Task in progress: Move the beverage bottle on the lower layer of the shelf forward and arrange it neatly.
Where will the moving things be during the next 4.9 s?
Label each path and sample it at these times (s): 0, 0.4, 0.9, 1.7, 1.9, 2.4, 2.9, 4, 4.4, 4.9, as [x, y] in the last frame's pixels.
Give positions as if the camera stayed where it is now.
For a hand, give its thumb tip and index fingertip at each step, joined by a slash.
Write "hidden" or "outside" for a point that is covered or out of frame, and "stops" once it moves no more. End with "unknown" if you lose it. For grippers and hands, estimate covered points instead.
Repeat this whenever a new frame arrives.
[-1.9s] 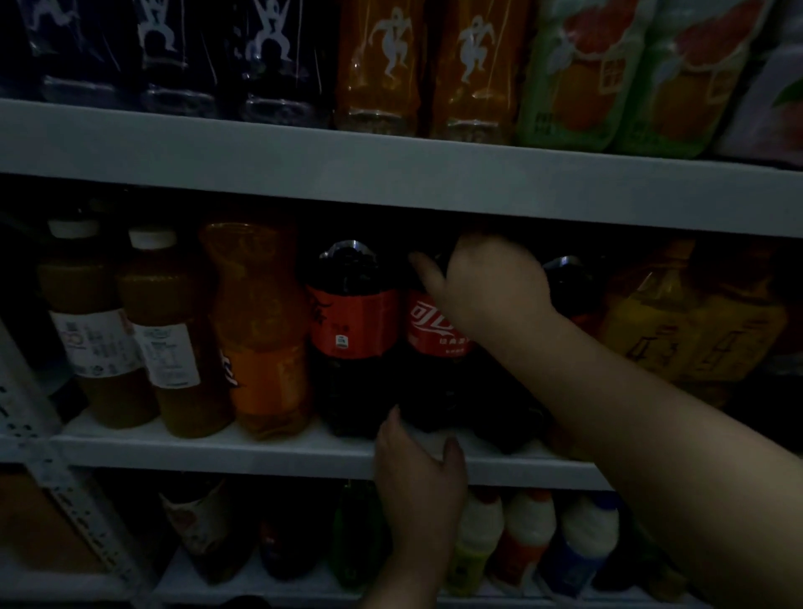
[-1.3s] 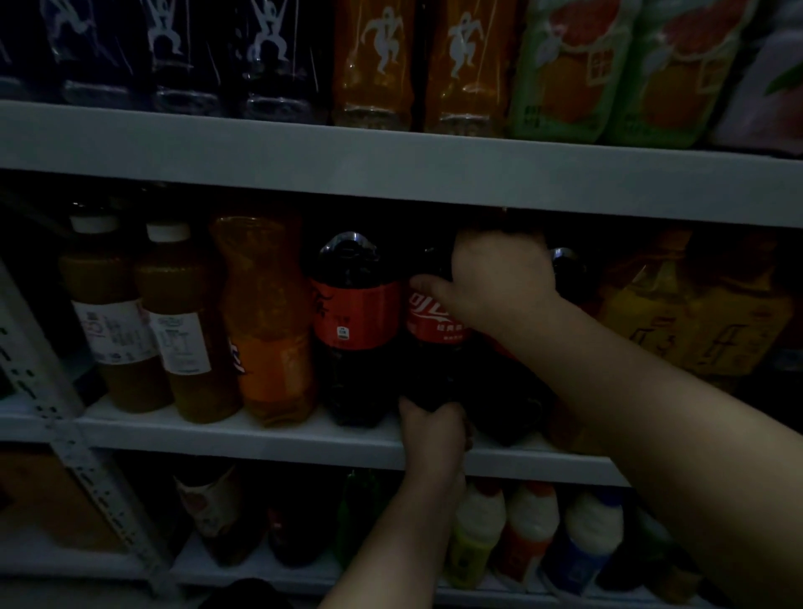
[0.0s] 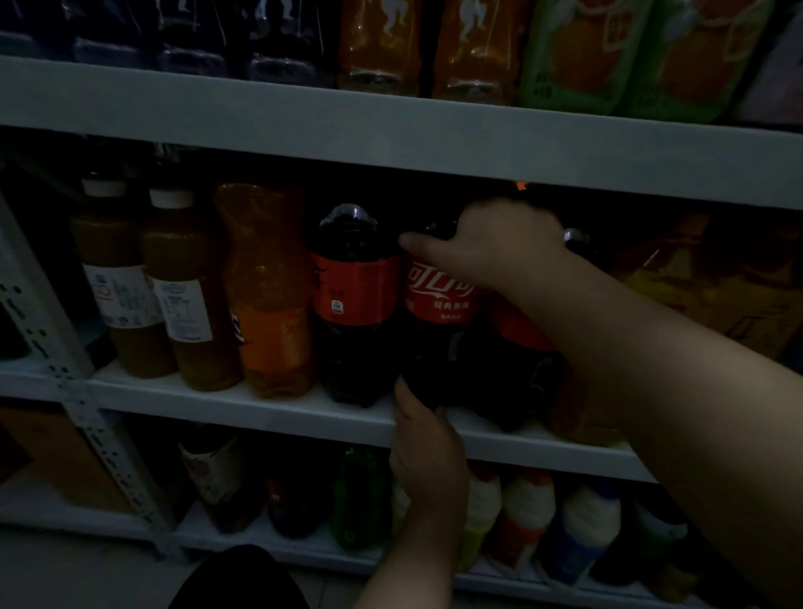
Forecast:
left hand: [435, 401]/[389, 372] [433, 406]/[389, 371] [383, 336]/[312, 296] [388, 367]/[322, 339] [385, 369]/[316, 343] [406, 390]/[341, 367] [370, 374]/[326, 354] [390, 392]/[339, 361] [383, 408]/[348, 374] [308, 379]/[247, 340]
right hand: [403, 238]/[464, 239] [412, 236]/[463, 233] [405, 235]/[460, 230] [407, 233]/[473, 228] [349, 259]/[379, 225] [292, 204]/[332, 214] [294, 226]/[342, 216] [319, 240]/[345, 227] [319, 228]/[343, 224] [320, 232]/[352, 219]

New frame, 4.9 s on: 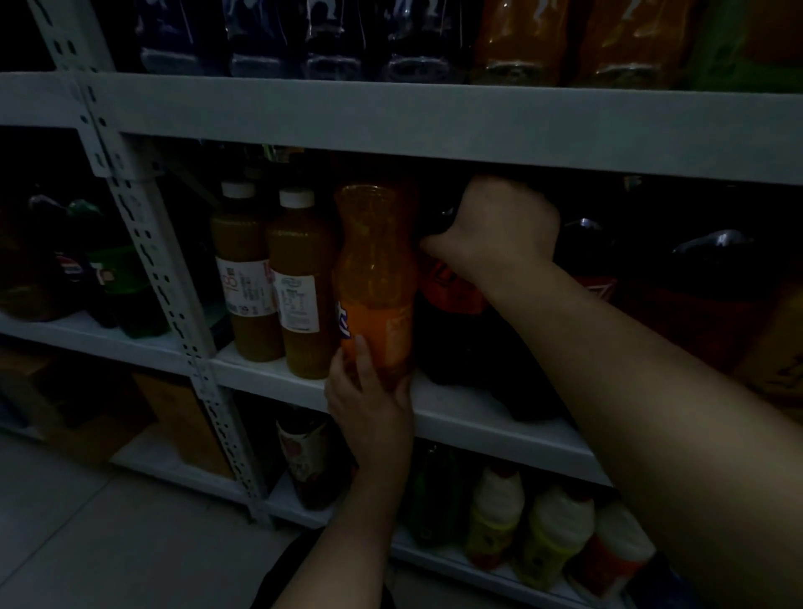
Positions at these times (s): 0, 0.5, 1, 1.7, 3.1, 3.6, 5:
orange Fanta bottle: [375, 289] [375, 289] [375, 289] [368, 292] [362, 295] [361, 286] [340, 292]
orange juice bottle with white cap: [302, 286] [302, 286] [302, 286] [302, 286] [302, 286] [302, 286] [283, 285]
left hand: [404, 376]/[352, 335] [476, 384]/[449, 360] [444, 379]/[412, 363] [391, 388]/[381, 381] [399, 362]/[335, 355] [391, 374]/[329, 345] [309, 345]/[270, 322]
right hand: [432, 232]/[468, 219] [431, 224]/[466, 223] [427, 228]/[469, 223] [403, 248]/[433, 192] [321, 227]/[379, 202] [316, 217]/[383, 210] [250, 209]/[261, 183]

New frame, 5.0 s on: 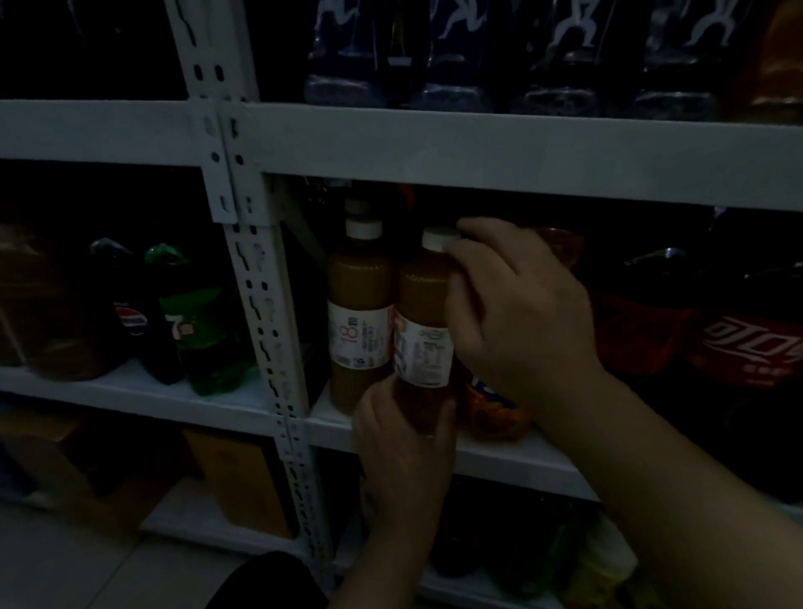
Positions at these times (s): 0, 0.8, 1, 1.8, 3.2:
left hand: [448, 401]/[397, 376] [431, 415]/[404, 391] [381, 360]/[321, 339] [352, 354]/[329, 322] [329, 481]/[332, 465]
right hand: [457, 265]/[456, 232] [426, 247]/[424, 239] [403, 245]/[433, 249] [350, 250]/[352, 221] [416, 434]/[419, 426]

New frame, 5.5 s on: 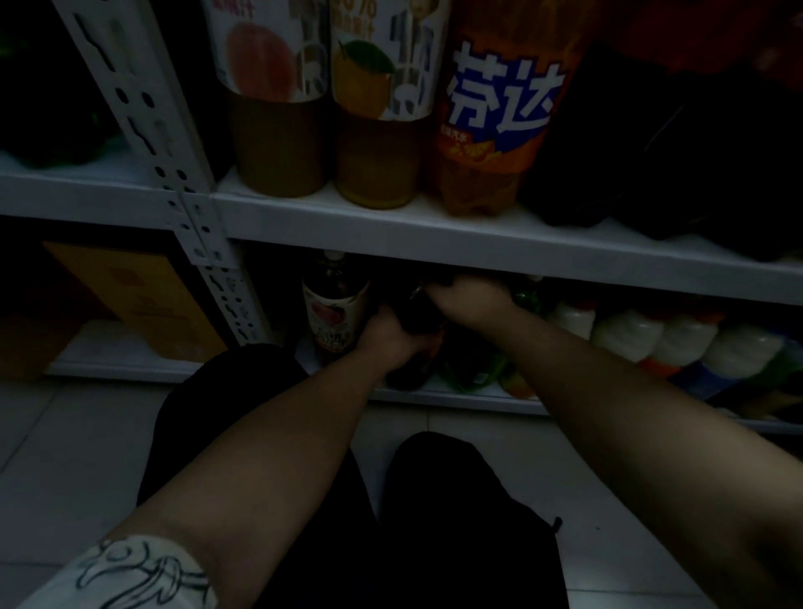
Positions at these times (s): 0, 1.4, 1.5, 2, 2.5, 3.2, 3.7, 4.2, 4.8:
green soda bottle: [479, 352] [500, 344] [501, 340] [509, 342] [508, 340] [515, 338] [515, 341] [507, 324] [507, 324]
white bottle with yellow label: [621, 342] [621, 342] [621, 342] [621, 342] [621, 342] [621, 342] [621, 342] [628, 355] [613, 358]
white bottle with red label: [678, 345] [678, 345] [678, 345] [678, 345] [678, 345] [678, 345] [678, 345] [673, 360] [682, 366]
left hand: [442, 338]/[411, 300] [437, 363]/[437, 351] [455, 371]/[452, 353] [501, 370]/[485, 347] [500, 377]/[479, 348] [536, 332]/[527, 323] [534, 338]/[527, 329] [675, 334]/[654, 297] [678, 316]/[670, 293]
right hand: [418, 275]/[434, 247] [509, 292]/[530, 297] [505, 294]/[518, 279] [512, 292]/[523, 270] [518, 298]/[530, 278] [584, 308]/[571, 291] [586, 298]/[579, 285] [715, 321]/[720, 314] [704, 312]/[710, 292]

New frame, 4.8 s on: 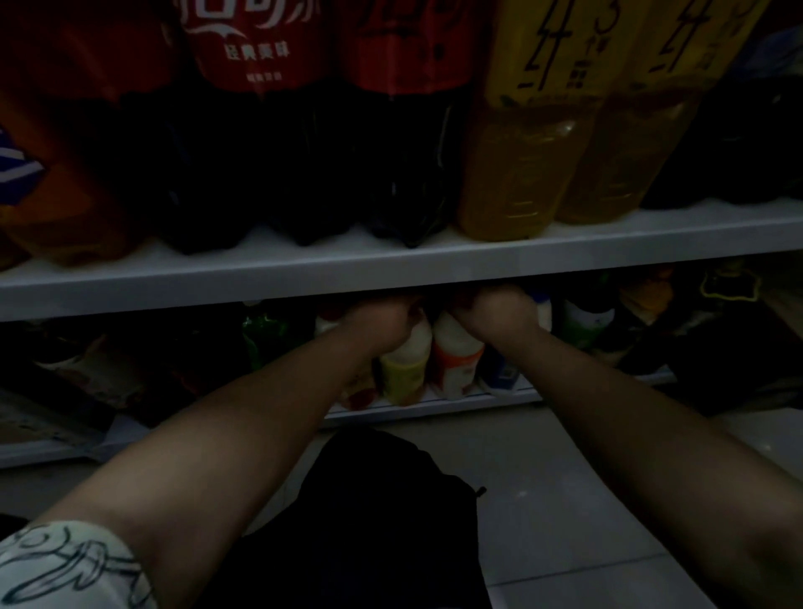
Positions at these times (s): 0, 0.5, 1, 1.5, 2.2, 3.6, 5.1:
white bottle with red label: [457, 352] [456, 347] [450, 349] [451, 344] [473, 345] [491, 335] [491, 335]
dark bottle with green and white label: [586, 320] [586, 320] [586, 320] [586, 320] [586, 320] [573, 335] [575, 337]
left hand: [420, 306]/[421, 282] [429, 305]/[408, 266] [417, 319]/[406, 288] [420, 316]/[422, 298] [478, 330]/[470, 289] [543, 315]/[548, 287] [545, 309]/[554, 275]
right hand: [445, 297]/[462, 273] [449, 306]/[458, 280] [443, 313]/[464, 291] [569, 385]/[571, 362] [510, 294]/[514, 265] [589, 281]/[590, 258] [590, 296]/[604, 299]

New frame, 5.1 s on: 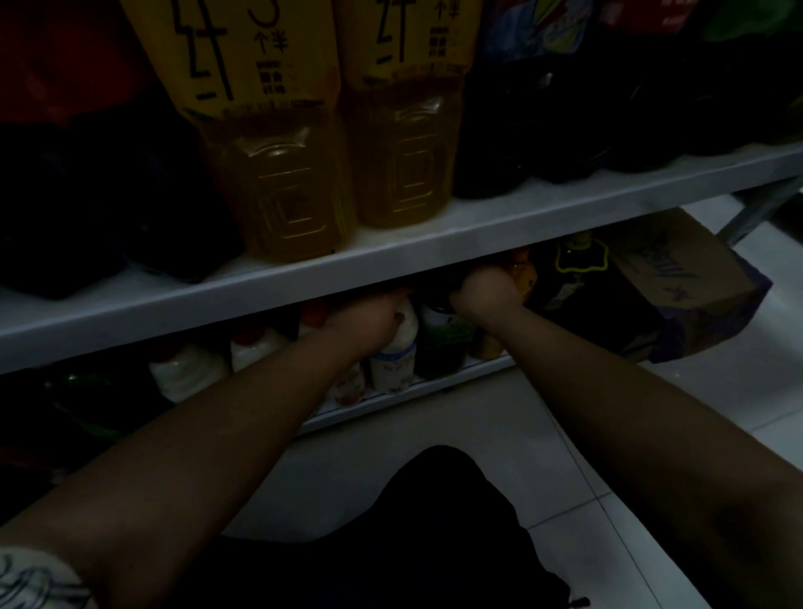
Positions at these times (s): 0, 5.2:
left hand: [402, 311]/[410, 274] [450, 289]/[461, 250]
right hand: [449, 289]/[465, 290] [582, 255]/[594, 252]

